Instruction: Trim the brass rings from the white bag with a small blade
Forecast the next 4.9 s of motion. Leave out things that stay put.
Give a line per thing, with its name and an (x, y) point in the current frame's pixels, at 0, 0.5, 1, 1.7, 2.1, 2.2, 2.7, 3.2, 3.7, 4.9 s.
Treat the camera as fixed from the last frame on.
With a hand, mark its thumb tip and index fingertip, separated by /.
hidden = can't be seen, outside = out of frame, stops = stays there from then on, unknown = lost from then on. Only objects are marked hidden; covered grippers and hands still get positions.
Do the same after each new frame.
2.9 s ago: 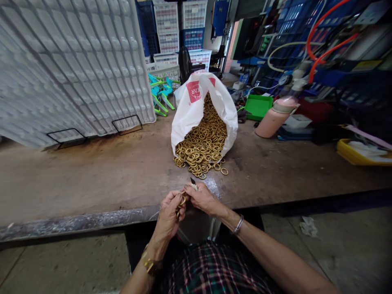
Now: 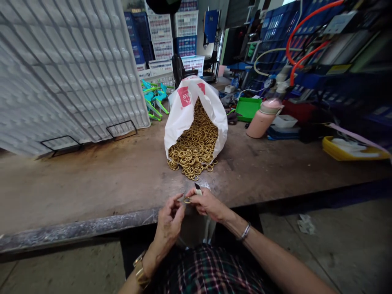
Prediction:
small trimming blade: (198, 189) (192, 200) (190, 200) (185, 205) (197, 181) (201, 175) (200, 171) (196, 186) (190, 191) (184, 201)
brass ring: (186, 200) (180, 220) (176, 219) (177, 207) (180, 205) (178, 204) (177, 212) hidden hidden hidden
left hand: (185, 206)/(184, 197) (183, 209)/(183, 216) (179, 212)/(182, 217) (178, 203)/(180, 209) (182, 206)/(183, 214) (180, 202)/(181, 209) (180, 199)/(180, 205) (185, 199)/(187, 192) (184, 197)/(186, 202) (179, 197)/(180, 203)
right hand: (190, 200)/(189, 197) (182, 205)/(186, 213) (181, 206)/(185, 216) (188, 208)/(182, 208) (200, 184)/(195, 182) (200, 176)/(197, 173) (201, 172)/(199, 169) (188, 192)/(188, 193) (183, 193)/(187, 200) (187, 205)/(182, 202)

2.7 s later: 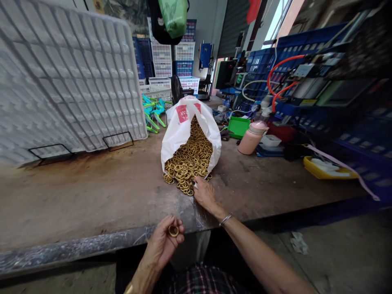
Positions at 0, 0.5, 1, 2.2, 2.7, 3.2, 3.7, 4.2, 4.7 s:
small trimming blade: (195, 185) (191, 201) (186, 207) (179, 217) (178, 220) (191, 190) (190, 189) (198, 184) (194, 191)
brass ring: hidden (182, 213) (177, 213) (174, 214) (174, 217) (174, 217) (168, 227) (168, 229) hidden
left hand: (175, 216)/(175, 223) (180, 215)/(182, 208) (180, 213)/(181, 219) (174, 213)/(175, 219) (174, 215)/(174, 223) (175, 214)/(176, 222) (172, 213)/(172, 217) (170, 210)/(171, 218) (176, 204)/(176, 200)
right hand: (196, 186)/(194, 183) (183, 208)/(184, 209) (179, 209)/(182, 216) (182, 221)/(176, 218) (182, 221)/(176, 219) (190, 191)/(190, 188) (188, 188)/(188, 189) (192, 183)/(193, 189) (187, 194)/(192, 199)

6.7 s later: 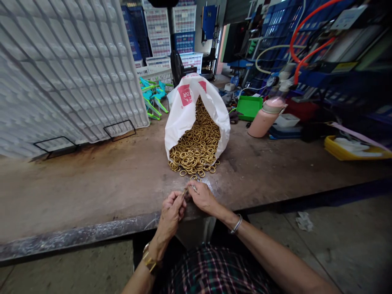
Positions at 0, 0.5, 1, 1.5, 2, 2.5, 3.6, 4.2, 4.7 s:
small trimming blade: (194, 188) (187, 198) (192, 184) (190, 190) (189, 192) (189, 192) (183, 202) (182, 202) (178, 177)
brass ring: (184, 194) (184, 194) (182, 192) (180, 199) (180, 201) (181, 204) (180, 200) (179, 199) (175, 206)
left hand: (184, 193)/(184, 200) (183, 193)/(183, 201) (179, 196)/(180, 202) (178, 197)/(176, 203) (179, 197)/(179, 200) (181, 199)/(182, 203) (178, 199)/(178, 202) (178, 200)/(177, 203) (174, 204)/(174, 200)
right hand: (188, 188)/(186, 193) (191, 199)/(185, 197) (187, 187)/(186, 194) (184, 194)/(183, 197) (182, 193)/(182, 197) (182, 194)/(186, 201) (187, 204)/(182, 203) (186, 203)/(183, 201) (185, 178)/(183, 173)

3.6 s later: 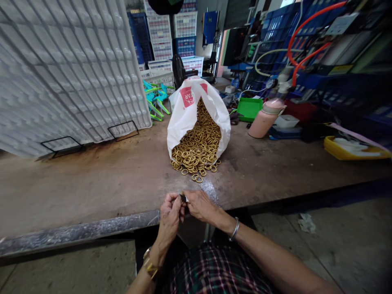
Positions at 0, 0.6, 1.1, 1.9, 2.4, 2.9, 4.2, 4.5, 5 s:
small trimming blade: (185, 199) (184, 200) (180, 175) (183, 177) (187, 187) (191, 189) stops
brass ring: (182, 197) (181, 196) (177, 202) (170, 215) (168, 209) hidden hidden hidden hidden
left hand: (181, 196)/(180, 199) (181, 197)/(180, 199) (177, 200)/(177, 197) (169, 195)/(172, 204) (171, 194)/(169, 194) (182, 190)/(181, 189) (182, 193)/(183, 198) stops
right hand: (189, 201)/(184, 200) (188, 200)/(185, 199) (187, 176)/(185, 172) (190, 176)/(184, 169) (181, 187)/(182, 189) (183, 191)/(184, 192) (182, 190)/(184, 194) stops

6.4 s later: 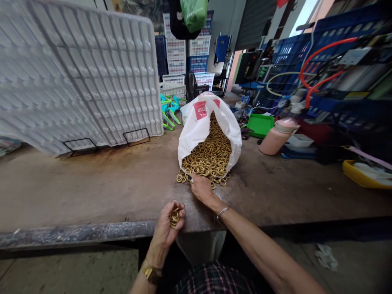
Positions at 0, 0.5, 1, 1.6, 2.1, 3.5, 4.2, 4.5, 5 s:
small trimming blade: (191, 180) (198, 199) (199, 198) (199, 198) (198, 199) (179, 181) (183, 185) (177, 184) (193, 192)
brass ring: hidden (189, 200) (190, 203) (190, 206) (190, 205) (179, 225) hidden hidden hidden
brass ring: hidden hidden hidden hidden hidden hidden (177, 185) (180, 191) (187, 203)
left hand: (175, 202)/(177, 206) (186, 199)/(185, 199) (188, 200)/(187, 200) (192, 202)/(191, 205) (191, 204)/(192, 210) (180, 209)/(182, 215) (176, 207)/(177, 208) (173, 205)/(174, 209) (184, 208)/(182, 202)
right hand: (193, 182)/(189, 180) (191, 197)/(188, 202) (192, 201)/(190, 198) (191, 200)/(192, 204) (191, 200)/(192, 208) (182, 184)/(181, 178) (181, 185)/(181, 184) (177, 187)/(177, 180) (188, 197)/(187, 199)

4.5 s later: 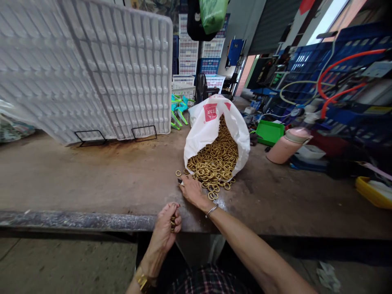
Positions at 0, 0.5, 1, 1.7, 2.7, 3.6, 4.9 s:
small trimming blade: (181, 183) (197, 192) (203, 202) (202, 200) (193, 210) (188, 190) (201, 198)
brass ring: (184, 190) (191, 202) (194, 208) (193, 206) (191, 208) (182, 207) hidden
left hand: (177, 203)/(178, 206) (187, 207)/(186, 201) (196, 209)/(196, 212) (194, 205)/(193, 212) (191, 205)/(189, 212) (182, 203)/(181, 209) (189, 201)/(186, 206)
right hand: (180, 185)/(181, 179) (192, 196)/(190, 199) (195, 202)/(197, 211) (194, 201)/(195, 211) (196, 214)/(191, 209) (194, 193)/(191, 188) (191, 198)/(190, 200)

